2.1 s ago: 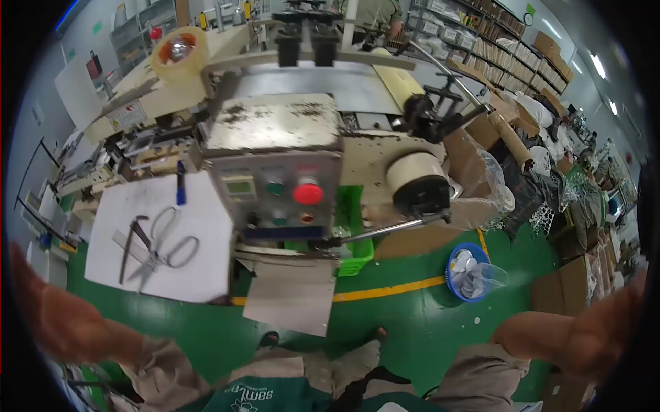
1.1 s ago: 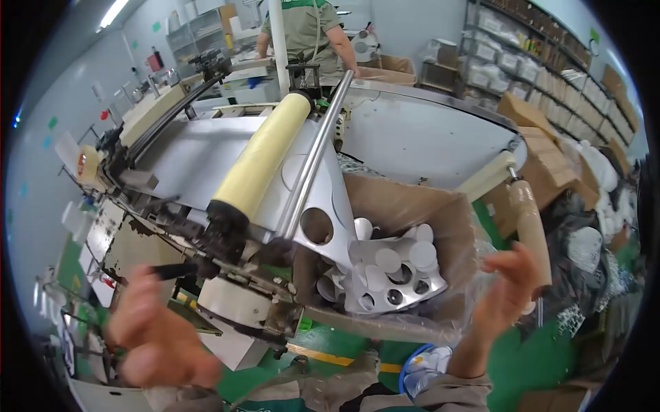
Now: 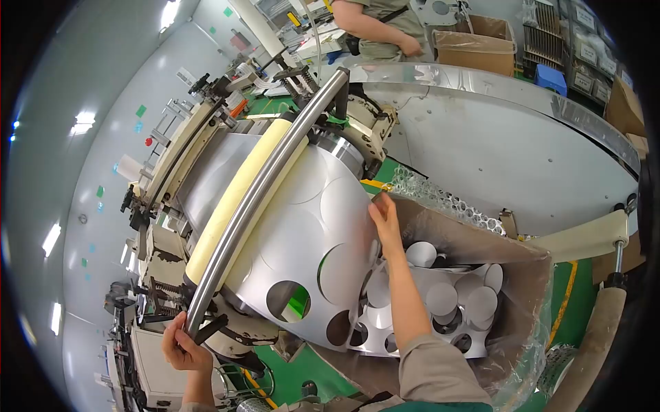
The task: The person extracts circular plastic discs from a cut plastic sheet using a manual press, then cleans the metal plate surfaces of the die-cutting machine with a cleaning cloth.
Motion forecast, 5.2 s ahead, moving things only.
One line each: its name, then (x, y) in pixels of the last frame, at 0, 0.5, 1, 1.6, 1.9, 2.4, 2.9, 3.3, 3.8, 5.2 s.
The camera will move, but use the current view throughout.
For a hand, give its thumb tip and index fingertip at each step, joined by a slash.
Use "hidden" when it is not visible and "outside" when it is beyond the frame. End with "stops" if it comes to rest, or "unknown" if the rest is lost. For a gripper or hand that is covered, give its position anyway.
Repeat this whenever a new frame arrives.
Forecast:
metal plate with handle: hidden hidden hidden hidden hidden (172, 211) (172, 211) (170, 208) (154, 225) (151, 243)
round white plastic disc: (345, 206) (350, 204) (368, 185) (439, 291) hidden hidden hidden hidden hidden hidden
plastic sheet with circular cutouts: (304, 242) (305, 251) (232, 181) (232, 181) (232, 181) (232, 181) (232, 181) (232, 181) (232, 181) hidden
left hand: (176, 333)/(171, 323) (177, 333)/(170, 324) (178, 332)/(171, 324) (184, 365)/(162, 354) (135, 395)/(133, 392) (120, 382)/(123, 383) (136, 273)/(137, 271) (152, 243)/(151, 240) (151, 244)/(150, 239) (151, 236)/(153, 226)
right hand: (369, 208)/(380, 196) (379, 206)/(376, 168) (394, 195)/(394, 188) (448, 294)/(443, 289) (257, 403)/(269, 396) (142, 309)/(143, 304) (165, 219)/(169, 213) (169, 213)/(173, 212) (157, 241)/(161, 243) (144, 276)/(145, 280)

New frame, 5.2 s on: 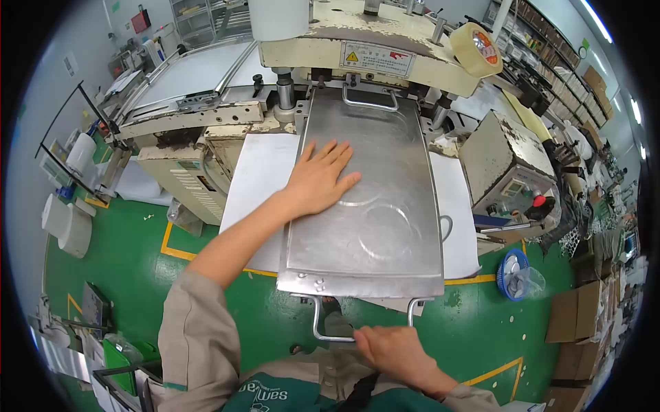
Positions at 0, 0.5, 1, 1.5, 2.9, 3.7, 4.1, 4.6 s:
left hand: (354, 175)/(349, 146) (366, 141)/(358, 119) (404, 128)/(388, 105) (356, 120)/(343, 101) (372, 118)/(368, 106) (362, 113)/(362, 105) stops

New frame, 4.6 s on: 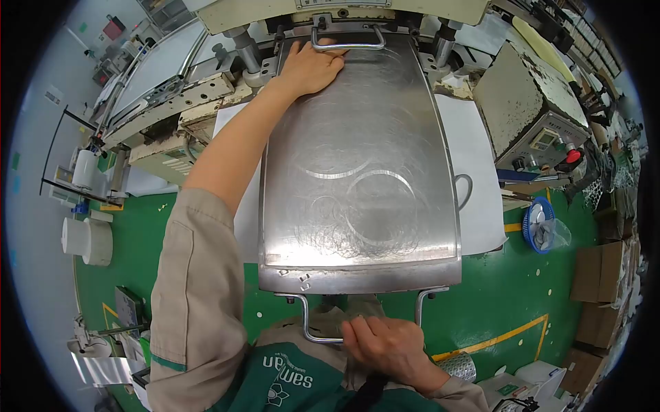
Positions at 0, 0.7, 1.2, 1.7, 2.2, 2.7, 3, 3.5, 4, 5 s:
metal plate with handle: (360, 165) (357, 164) (358, 161) (362, 167) (395, 191) (361, 168) (354, 163) stops
left hand: (336, 58)/(345, 48) (340, 58)/(345, 52) (338, 59)/(344, 52) (333, 59)/(337, 53) (324, 52)/(327, 44) (332, 62)/(337, 53) stops

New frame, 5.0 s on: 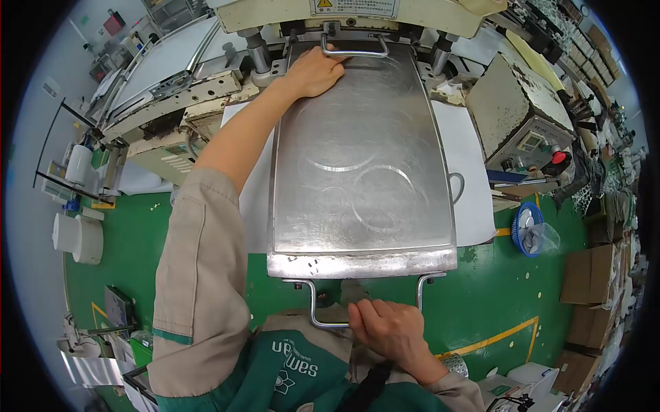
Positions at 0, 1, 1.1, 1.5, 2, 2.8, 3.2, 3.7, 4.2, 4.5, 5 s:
left hand: (338, 65)/(345, 56) (340, 65)/(346, 59) (340, 65)/(344, 61) (338, 71)/(347, 58) (337, 68)/(339, 59) (330, 48)/(342, 44) (342, 46)/(365, 46) (346, 47)/(344, 47) stops

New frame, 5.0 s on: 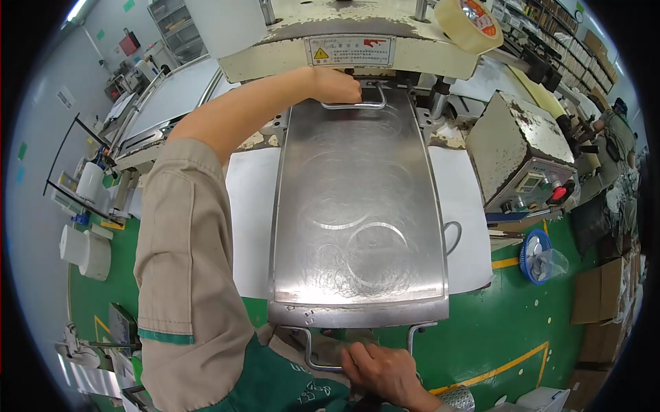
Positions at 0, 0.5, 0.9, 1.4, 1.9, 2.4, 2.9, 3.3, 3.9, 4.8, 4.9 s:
small scrap of clear tape: hidden hidden hidden hidden hidden hidden hidden (299, 169) (191, 252) hidden hidden
left hand: (341, 99)/(344, 99) (345, 100)/(347, 100) (340, 100)/(340, 100) (351, 96)/(353, 95) (339, 108)/(338, 108) (342, 108)/(342, 107) (323, 126)/(321, 127) (296, 171)/(291, 172) (182, 267)/(189, 272) (235, 267)/(221, 237) (234, 264)/(211, 235)
right hand: (346, 354)/(363, 362) (343, 354)/(363, 362) (345, 355)/(357, 356) (346, 356)/(361, 359) (347, 353)/(365, 364) (348, 354)/(366, 366) (348, 354)/(366, 366) (345, 354)/(364, 366) (347, 352)/(359, 360) (419, 250)/(425, 239) (444, 47)/(445, 45)

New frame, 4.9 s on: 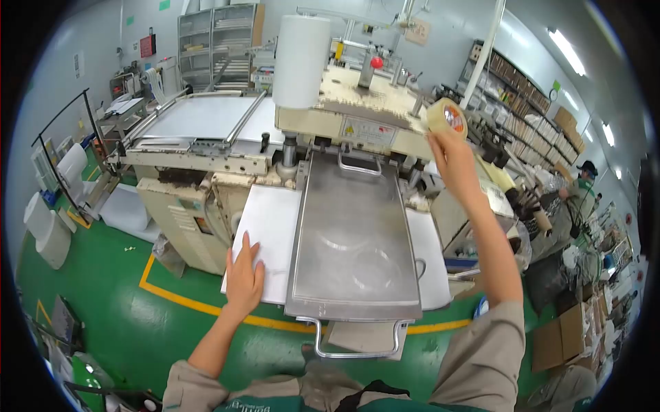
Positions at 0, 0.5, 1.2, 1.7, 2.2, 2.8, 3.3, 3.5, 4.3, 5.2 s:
left hand: (259, 265)/(248, 235) (257, 262)/(245, 238) (244, 263)/(246, 249) (247, 265)/(246, 251) (249, 265)/(246, 253) (248, 263)/(247, 267) (266, 302)/(265, 299) outside outside (361, 379)/(358, 370)
right hand: (432, 144)/(432, 142) (414, 93)/(417, 94) (340, 181)/(336, 175) (345, 266)/(332, 250) (328, 249)/(320, 237) (393, 275)/(400, 284) (395, 296)/(397, 301) (397, 290)/(401, 304) (398, 290)/(402, 292) (396, 301)/(397, 299)

